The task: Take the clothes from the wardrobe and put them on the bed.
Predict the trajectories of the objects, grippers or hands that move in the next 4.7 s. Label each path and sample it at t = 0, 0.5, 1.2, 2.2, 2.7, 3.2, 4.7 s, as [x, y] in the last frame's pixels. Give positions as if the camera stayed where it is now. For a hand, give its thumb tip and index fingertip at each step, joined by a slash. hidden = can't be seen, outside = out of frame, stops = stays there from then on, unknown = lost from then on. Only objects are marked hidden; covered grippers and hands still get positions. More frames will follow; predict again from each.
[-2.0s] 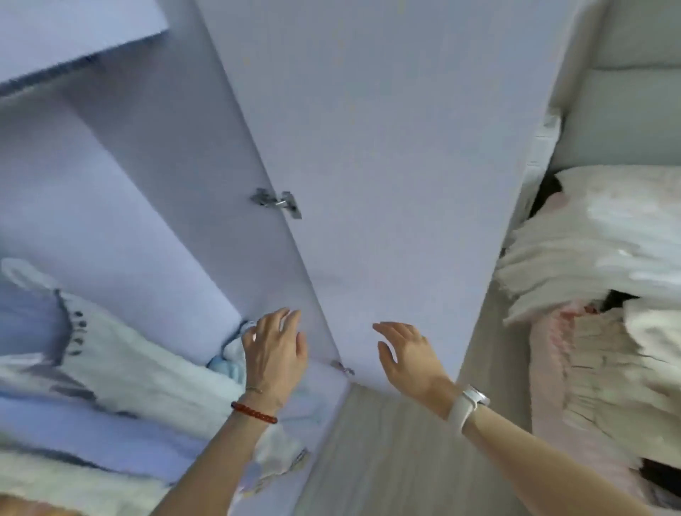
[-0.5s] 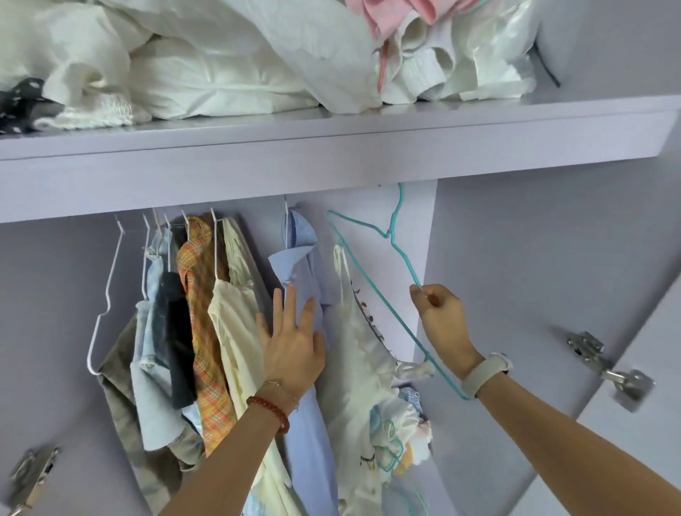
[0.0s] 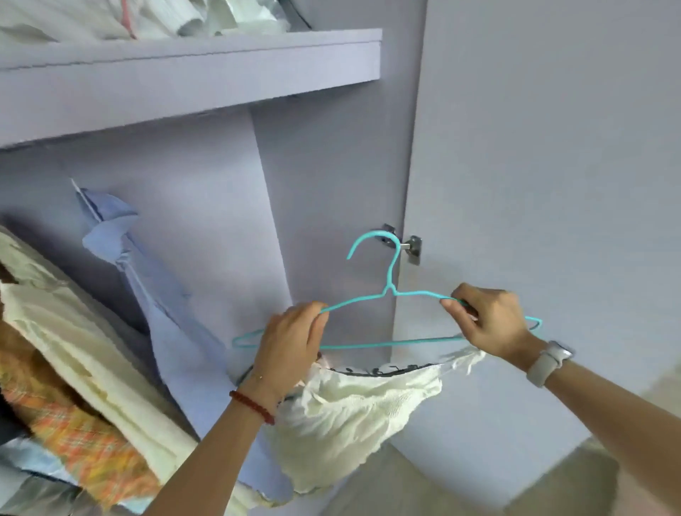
white dress on teal hanger: [340, 426] outside outside outside outside outside outside
left hand: [326, 314]/[327, 312] [662, 440]/outside outside outside outside outside outside/[475, 509]
right hand: [444, 292]/[455, 308] outside outside unknown

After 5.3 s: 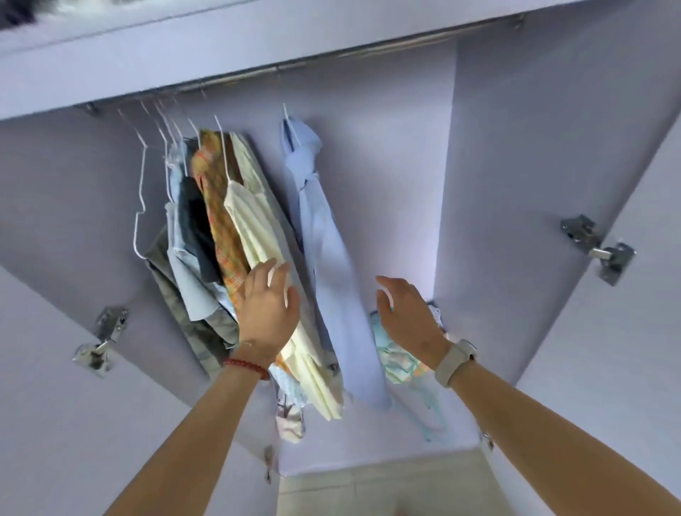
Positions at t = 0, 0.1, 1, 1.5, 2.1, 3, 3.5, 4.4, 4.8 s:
light blue shirt on hanger: [335, 271] [335, 271] [333, 253] [384, 327] outside hidden hidden hidden hidden
left hand: [290, 286]/[284, 269] [273, 247]/[265, 229] [234, 210]/[230, 196] [319, 238]/[316, 212] outside unknown
right hand: [382, 294]/[378, 281] [355, 237]/[356, 227] [312, 157]/[323, 166] [390, 272]/[403, 275] outside unknown

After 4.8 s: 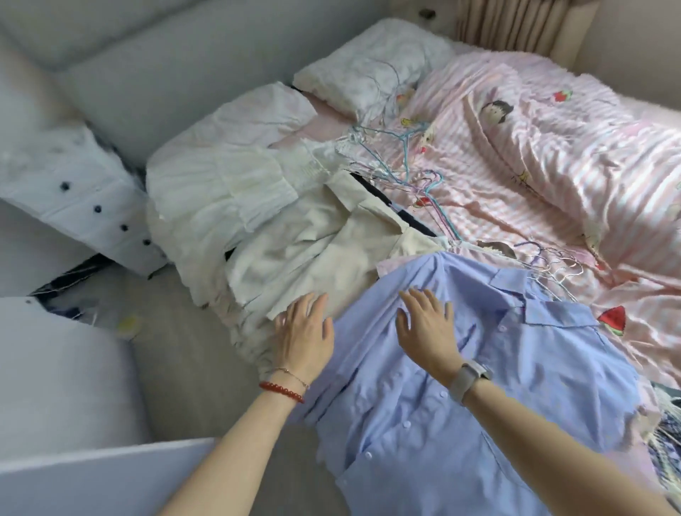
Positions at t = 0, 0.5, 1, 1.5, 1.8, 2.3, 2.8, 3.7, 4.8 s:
cream dress with black bows: hidden hidden hidden hidden hidden hidden outside [164, 360] [150, 145]
left hand: [323, 319]/[324, 296] outside unknown
right hand: [400, 309]/[401, 293] outside unknown

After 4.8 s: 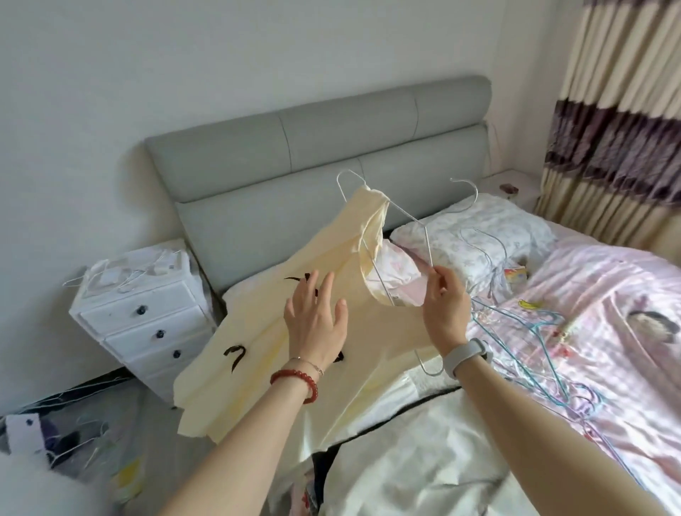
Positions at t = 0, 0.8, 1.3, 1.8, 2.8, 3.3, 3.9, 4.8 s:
cream dress with black bows: [293, 340] [331, 375] [321, 360] stops
left hand: [338, 296]/[328, 269] [398, 392]/[394, 376] [351, 400]/[343, 377] outside unknown
right hand: [435, 272]/[430, 272] [485, 349]/[472, 348] [413, 369]/[410, 349] outside unknown

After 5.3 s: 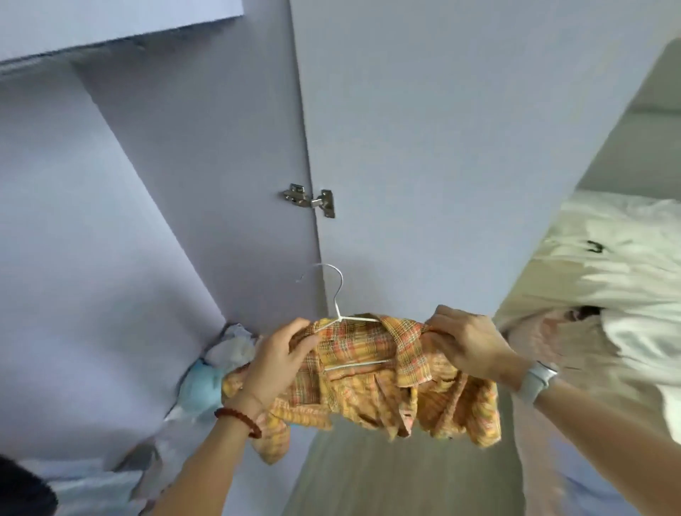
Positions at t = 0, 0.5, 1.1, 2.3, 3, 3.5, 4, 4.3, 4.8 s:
orange plaid shirt on hanger: [367, 383] [516, 426] outside outside outside stops
black top on hanger: [21, 492] [21, 492] [21, 492] [21, 492] [21, 492] [21, 492] [21, 492] outside outside
left hand: [318, 336]/[316, 332] [568, 381]/[561, 370] outside outside outside [336, 370]/[325, 360] outside outside outside
right hand: [421, 332]/[422, 336] [659, 472]/[649, 460] outside outside outside [437, 360]/[418, 344] [72, 392]/[64, 387] outside outside

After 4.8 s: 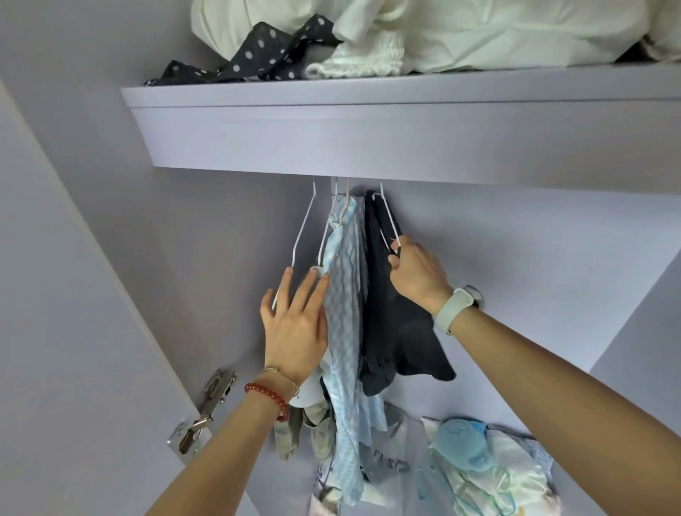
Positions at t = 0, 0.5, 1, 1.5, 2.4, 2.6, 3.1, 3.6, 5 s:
black top on hanger: [396, 314] [424, 290] outside hidden hidden hidden hidden hidden hidden
left hand: [319, 306]/[322, 279] [335, 308]/[330, 282] [452, 447]/[459, 419] outside unknown
right hand: [395, 255]/[396, 244] [461, 271]/[458, 265] outside unknown

